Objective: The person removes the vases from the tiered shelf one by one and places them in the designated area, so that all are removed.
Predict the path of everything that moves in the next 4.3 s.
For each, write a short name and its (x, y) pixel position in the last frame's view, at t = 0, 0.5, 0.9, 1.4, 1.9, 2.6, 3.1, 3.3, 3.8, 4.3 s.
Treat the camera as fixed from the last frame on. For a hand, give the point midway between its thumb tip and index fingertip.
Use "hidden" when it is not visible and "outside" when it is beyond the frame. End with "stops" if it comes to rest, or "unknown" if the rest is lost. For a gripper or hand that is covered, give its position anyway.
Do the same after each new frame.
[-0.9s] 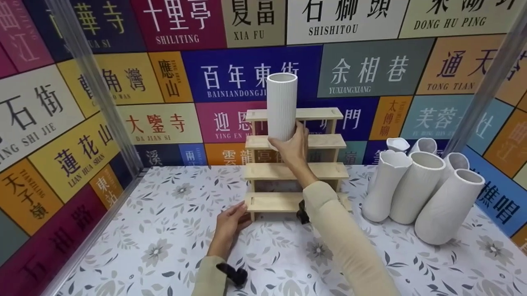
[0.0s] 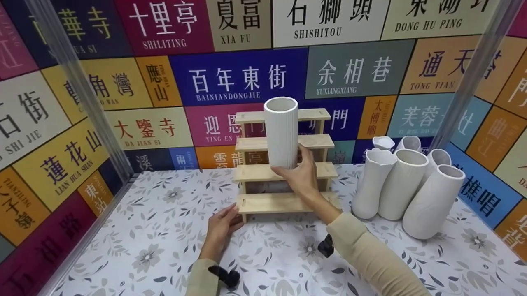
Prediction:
white ribbed cylindrical vase: (282, 134) (300, 153) (321, 165) (344, 182) (368, 192) (382, 198) (392, 205) (394, 206) (395, 209) (403, 212)
right hand: (289, 151) (306, 170) (326, 184) (348, 198) (370, 206) (384, 213) (396, 219) (397, 220) (398, 222) (408, 221)

